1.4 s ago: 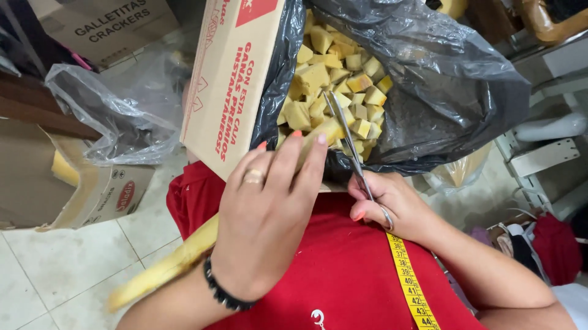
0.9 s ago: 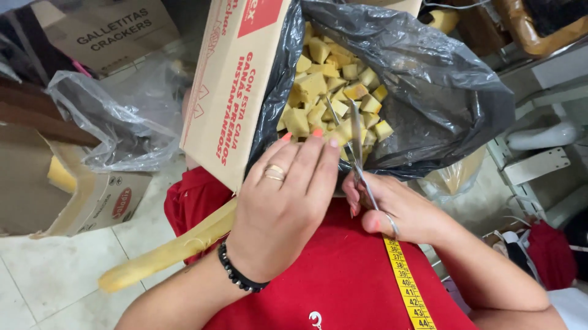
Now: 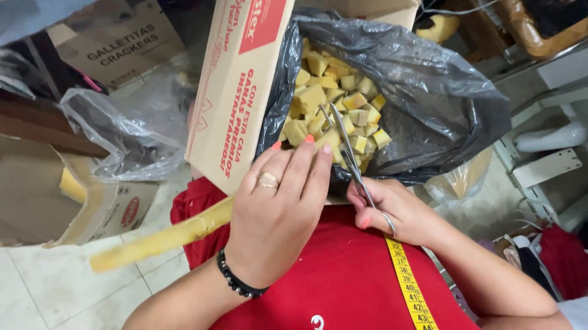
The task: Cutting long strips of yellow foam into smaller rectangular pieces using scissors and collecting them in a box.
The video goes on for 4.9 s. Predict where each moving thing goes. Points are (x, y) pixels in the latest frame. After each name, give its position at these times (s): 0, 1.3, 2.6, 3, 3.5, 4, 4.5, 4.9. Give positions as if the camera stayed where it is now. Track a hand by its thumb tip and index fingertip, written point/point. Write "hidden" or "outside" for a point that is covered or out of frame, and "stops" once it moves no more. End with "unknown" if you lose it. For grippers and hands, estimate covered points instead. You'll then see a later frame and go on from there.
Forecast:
metal scissors: (355, 171) (355, 174) (374, 178) (354, 176) (365, 187) (359, 176) (355, 180) (359, 175)
pale yellow foam strip: (225, 213) (229, 215) (240, 206) (239, 216) (257, 206) (252, 206) (266, 199) (264, 199)
left hand: (314, 168)/(326, 149) (292, 181)/(309, 156) (297, 177)/(310, 151) (307, 182)/(322, 154) (314, 185)/(324, 156) (288, 188)/(305, 161) (314, 181)/(327, 154) (294, 177)/(302, 160)
right hand: (361, 218)/(364, 210) (348, 216)/(370, 216) (394, 224)/(374, 216) (359, 227)/(369, 214) (389, 241)/(367, 217) (365, 224)/(378, 217) (364, 235)/(363, 216) (355, 221)/(376, 219)

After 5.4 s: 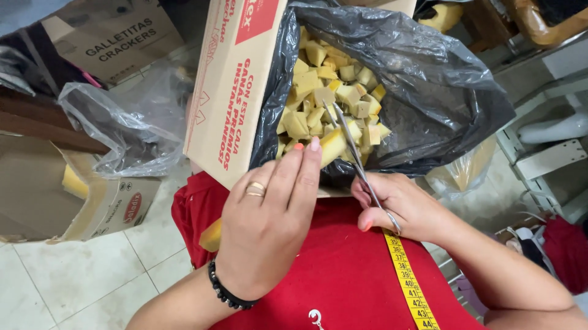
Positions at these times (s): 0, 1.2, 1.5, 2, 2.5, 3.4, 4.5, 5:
metal scissors: (357, 167) (351, 172) (351, 169) (359, 179) (351, 168) (352, 168) (353, 168) (346, 171)
pale yellow foam strip: (274, 188) (273, 188) (283, 170) (296, 166) (298, 173) (304, 166) (295, 160) (300, 163)
left hand: (303, 175)/(315, 145) (311, 169)/(318, 144) (297, 175)/(307, 152) (296, 181)/(304, 142) (302, 173)/(311, 152) (299, 178)/(311, 151) (282, 181)/(298, 159) (291, 182)/(310, 157)
right hand: (363, 221)/(371, 204) (357, 226)/(359, 207) (344, 217)/(367, 209) (375, 244)/(363, 212) (344, 219)/(364, 205) (347, 223)/(365, 206) (361, 217)/(363, 208) (342, 224)/(356, 207)

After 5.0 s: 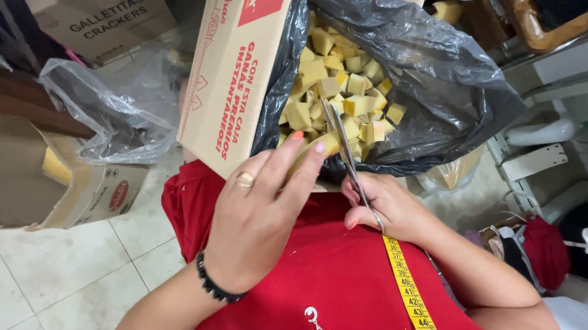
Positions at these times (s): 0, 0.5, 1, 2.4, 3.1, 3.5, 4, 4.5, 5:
metal scissors: (350, 165) (355, 169) (355, 170) (378, 184) (372, 188) (407, 199) (378, 180) (361, 172) (377, 181)
pale yellow foam strip: (310, 154) (332, 148) (326, 132) (347, 164) (336, 174) (354, 176) (354, 147) (342, 153) (343, 133)
left hand: (298, 173)/(321, 149) (315, 177)/(332, 151) (294, 162)/(319, 144) (310, 152)/(365, 136) (327, 181)/(347, 157) (343, 178)/(347, 166) (340, 166)/(333, 147) (336, 163)/(332, 155) (323, 146)/(325, 139)
right hand: (344, 219)/(358, 201) (374, 231)/(353, 204) (356, 221)/(355, 205) (393, 252)/(401, 193) (389, 239)/(409, 208) (462, 264)/(433, 228) (402, 258)/(386, 218) (369, 237)/(383, 213) (410, 246)/(374, 217)

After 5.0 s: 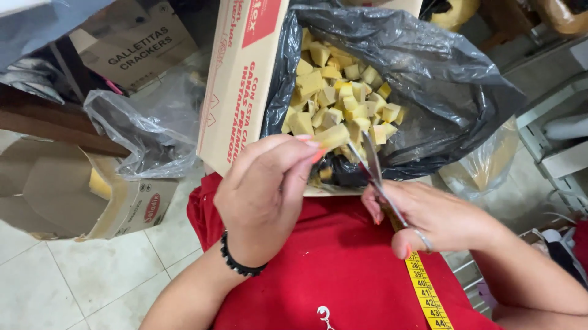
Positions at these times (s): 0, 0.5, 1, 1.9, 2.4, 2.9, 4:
metal scissors: (377, 183) (348, 169) (561, 126) outside outside outside (414, 145)
pale yellow foam strip: (329, 139) (327, 156) hidden hidden hidden hidden hidden
left hand: (312, 153)/(312, 146) (327, 164)/(319, 158) (323, 131)/(330, 132) unknown
right hand: (406, 245)/(379, 219) (347, 230)/(370, 212) (521, 189)/(487, 149) (506, 96)/(529, 56) outside (446, 78)/(496, 28) (387, 212)/(376, 168)

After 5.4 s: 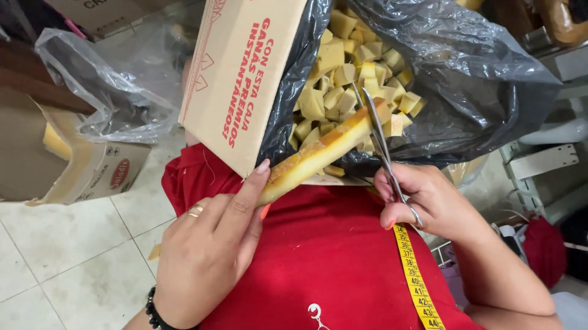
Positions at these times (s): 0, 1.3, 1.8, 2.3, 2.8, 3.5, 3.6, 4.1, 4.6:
metal scissors: (384, 156) (541, 140) (463, 165) (191, 179) (169, 181) (159, 189) (165, 189) (176, 192) (185, 191)
yellow foam strip with orange edge: (271, 188) (281, 195) (331, 128) (196, 122) (191, 143) (177, 142) (185, 141) (199, 149) (205, 149)
small yellow-orange foam piece: (334, 171) (334, 171) (334, 171) (334, 171) (341, 170) (355, 168) (362, 133) hidden hidden
left hand: (265, 206)/(262, 167) (283, 212)/(270, 181) (377, 172)/(351, 129) (211, 126)/(245, 153) (168, 141)/(195, 146) (152, 150)/(192, 155) (159, 148)/(212, 180) (181, 162)/(190, 141) (190, 160)/(196, 140)
right hand: (376, 218)/(392, 198) (475, 136)/(530, 127) (396, 215)/(415, 190) (390, 186)/(352, 180) (339, 155)/(332, 161) (365, 166)/(360, 156) (367, 125)/(372, 117) (346, 166)/(371, 151) (364, 197)/(360, 195)

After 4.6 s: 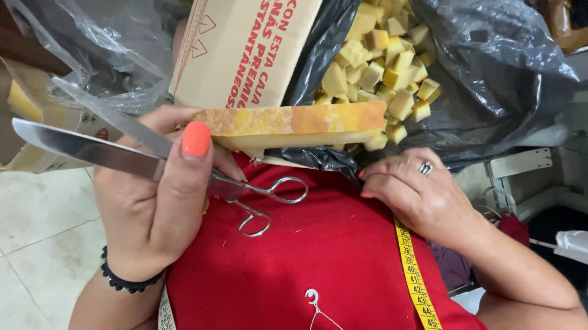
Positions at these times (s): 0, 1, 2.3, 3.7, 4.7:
metal scissors: (188, 174) (366, 185) (405, 161) (419, 167) (419, 169)
yellow foam strip with orange edge: (213, 128) (394, 121) (291, 191) (311, 194) (312, 200)
left hand: (198, 140)/(201, 117) (408, 167)/(392, 176) (282, 206)/(283, 183) (318, 204)/(320, 187) (345, 196)/(348, 178)
right hand: (371, 190)/(366, 188) (367, 196)/(398, 163) (407, 233)/(420, 217) (452, 251)/(425, 218) (464, 259)/(425, 222)

